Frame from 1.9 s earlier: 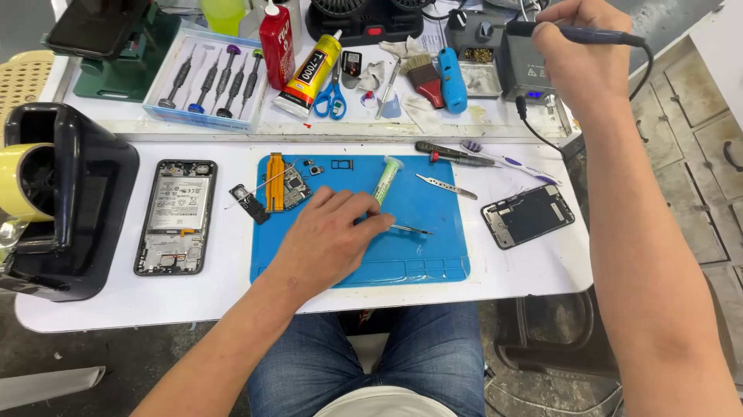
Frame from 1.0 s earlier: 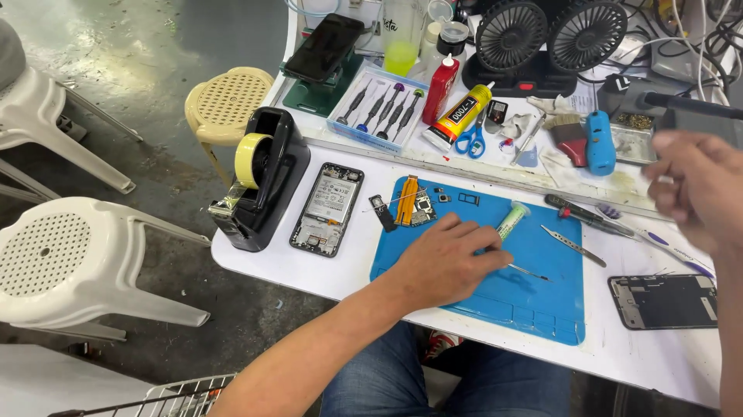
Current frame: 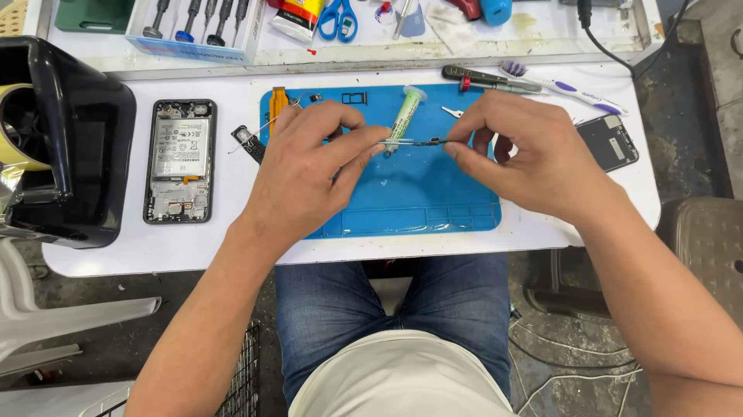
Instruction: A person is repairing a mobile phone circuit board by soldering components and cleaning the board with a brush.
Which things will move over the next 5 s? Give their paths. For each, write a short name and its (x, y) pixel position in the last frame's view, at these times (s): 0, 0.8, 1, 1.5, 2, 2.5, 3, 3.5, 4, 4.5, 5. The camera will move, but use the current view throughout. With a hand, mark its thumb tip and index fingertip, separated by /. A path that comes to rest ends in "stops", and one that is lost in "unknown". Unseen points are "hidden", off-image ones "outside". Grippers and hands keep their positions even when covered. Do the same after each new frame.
curved metal tweezers: (395, 141) (380, 180) stops
small blue-green circuit board: (431, 141) (428, 37) (435, 42) (420, 47) (412, 50) (415, 53) (419, 63) (407, 49) (412, 59) (412, 62) (410, 55)
left hand: (373, 142)/(384, 136) (401, 55)/(412, 8) (415, 49)/(421, 19) (397, 53)/(400, 32) (399, 67)/(399, 17) (402, 76)/(403, 27) (417, 91)/(413, 50) (391, 57)/(395, 17) (394, 61)/(405, 30) (396, 64)/(409, 35) (394, 61)/(400, 27)
right hand: (453, 146)/(455, 148) (465, 43)/(474, 36) (465, 44)/(470, 41) (448, 55)/(447, 41) (446, 58)/(446, 46) (447, 57)/(449, 39) (438, 59)/(432, 46) (438, 62)/(434, 43) (437, 71)/(433, 54) (434, 71)/(430, 57) (437, 66)/(430, 49)

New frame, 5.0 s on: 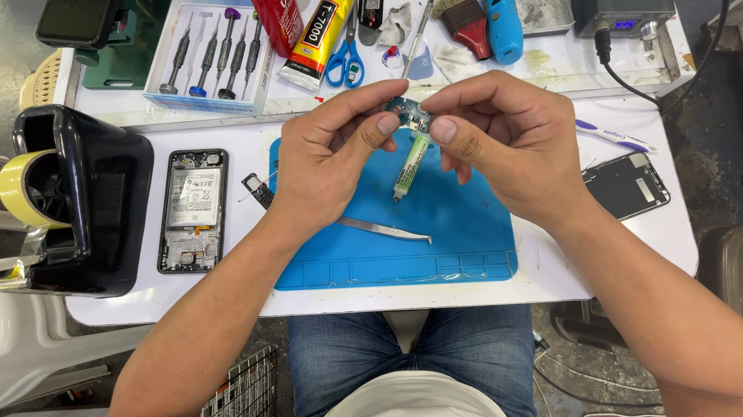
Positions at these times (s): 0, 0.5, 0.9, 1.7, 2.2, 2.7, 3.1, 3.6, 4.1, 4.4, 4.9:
left hand: (392, 121)/(398, 86) (398, 131)/(400, 97) (398, 133)/(401, 111) (398, 133)/(401, 111) (395, 132)/(398, 109) (401, 132)/(400, 101) (401, 134)/(400, 101) (393, 129)/(403, 127) (394, 126)/(404, 126) (400, 131)/(406, 115) (398, 130)/(402, 113)
right hand: (436, 127)/(429, 107) (439, 114)/(438, 99) (440, 117)/(440, 105) (441, 120)/(440, 106) (440, 122)/(437, 108) (443, 117)/(441, 100) (442, 116)/(441, 102) (444, 113)/(438, 114) (435, 117)/(440, 120) (429, 125)/(437, 122) (431, 123)/(437, 113)

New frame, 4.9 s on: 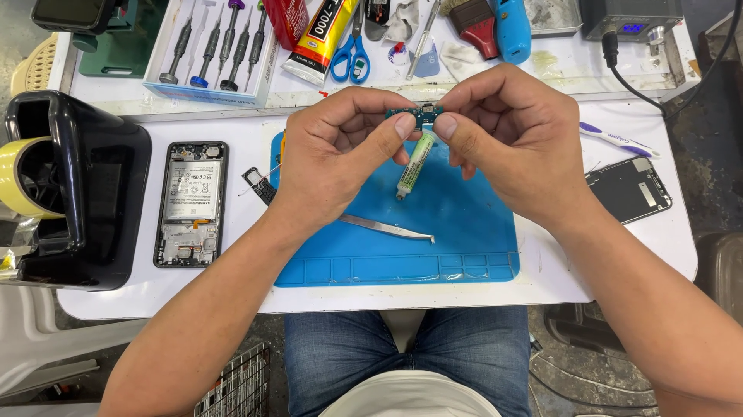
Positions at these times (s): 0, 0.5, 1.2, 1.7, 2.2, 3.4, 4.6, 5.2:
left hand: (408, 126)/(412, 109) (407, 126)/(410, 110) (408, 125)/(412, 111) (392, 121)/(410, 110) (398, 127)/(413, 115) (402, 129)/(414, 112) (418, 142)/(417, 111) (416, 150)/(420, 112)
right hand: (441, 120)/(446, 111) (440, 121)/(448, 111) (440, 120)/(448, 115) (455, 122)/(448, 105) (454, 120)/(452, 110) (453, 123)/(451, 110) (457, 112)/(455, 112) (458, 108)/(456, 107)

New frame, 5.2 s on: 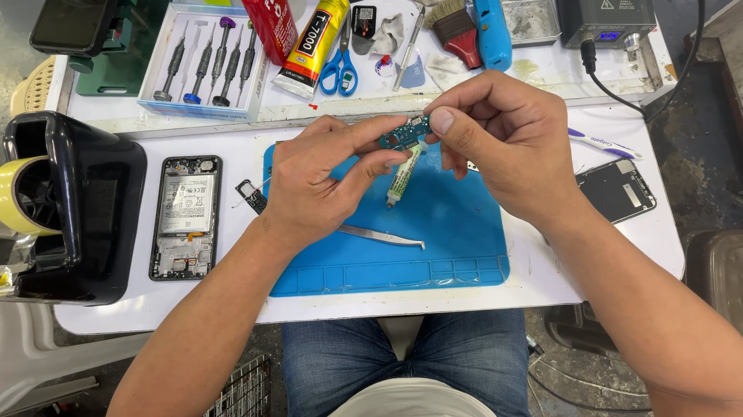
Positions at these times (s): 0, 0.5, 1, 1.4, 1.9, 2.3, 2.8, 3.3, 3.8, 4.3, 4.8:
left hand: (399, 158)/(400, 122) (397, 160)/(400, 124) (392, 153)/(399, 121) (391, 149)/(398, 119) (387, 145)/(396, 113) (385, 145)/(395, 111) (385, 139)/(379, 117) (380, 138)/(388, 133) (385, 139)/(388, 131) (385, 139)/(388, 134) (390, 140)/(386, 115)

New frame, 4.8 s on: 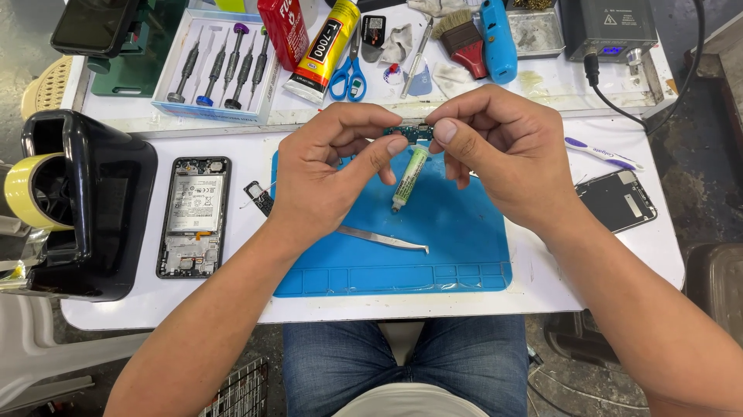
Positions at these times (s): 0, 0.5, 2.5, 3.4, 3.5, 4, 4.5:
soldering iron: hidden hidden hidden (612, 357) (606, 357) (589, 350) (589, 331)
curved metal tweezers: (382, 239) (382, 239) hidden (440, 272) (438, 270) (446, 273) (444, 268)
small blue-green circuit board: (410, 132) (409, 132) (465, 264) (465, 258) stops
left hand: (401, 146)/(397, 122) (397, 145)/(395, 118) (464, 250)/(461, 256) (424, 270)/(433, 262) (419, 267)/(435, 253) (418, 268)/(437, 265) (417, 263)/(435, 263)
right hand: (442, 128)/(434, 121) (442, 129)/(435, 122) outside (539, 316)/(563, 303) (532, 313)/(556, 305) (525, 300)/(544, 306) (534, 296)/(551, 290)

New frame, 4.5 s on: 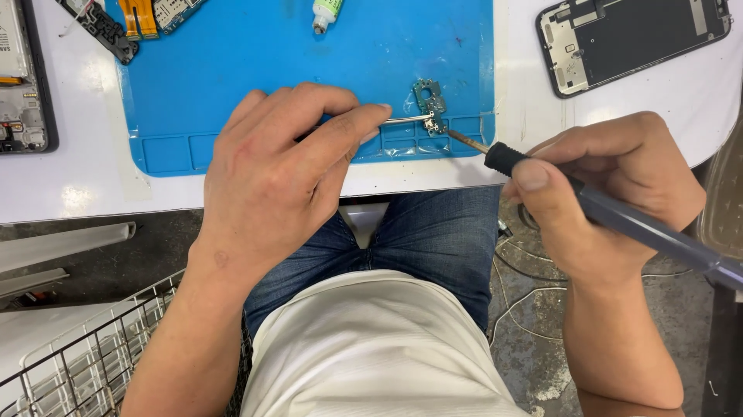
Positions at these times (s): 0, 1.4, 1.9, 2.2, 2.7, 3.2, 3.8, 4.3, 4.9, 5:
soldering iron: (598, 206) (583, 209) (583, 209) (587, 208) (588, 207) (670, 192) (620, 199) (611, 205) (608, 209) (607, 214)
curved metal tweezers: (392, 120) (389, 122) (389, 123) (388, 123) (387, 122) (384, 126) (386, 124) (388, 125) (383, 104) (383, 108)
left hand: (355, 119)/(382, 115) (337, 119)/(379, 118) (334, 121)/(382, 116) (332, 121)/(380, 116) (339, 121)/(379, 118) (363, 128)/(377, 114) (359, 123)/(380, 109) (364, 124)/(378, 107) (350, 103)/(371, 89) (352, 104)/(370, 91)
right hand: (527, 159)/(552, 152) (496, 157)/(527, 153) (497, 157)/(527, 153) (503, 155)/(532, 151) (504, 156)/(529, 152) (625, 130)/(629, 140) (547, 131)/(562, 148) (546, 134)/(556, 148) (537, 143)/(547, 150) (528, 146)/(547, 149)

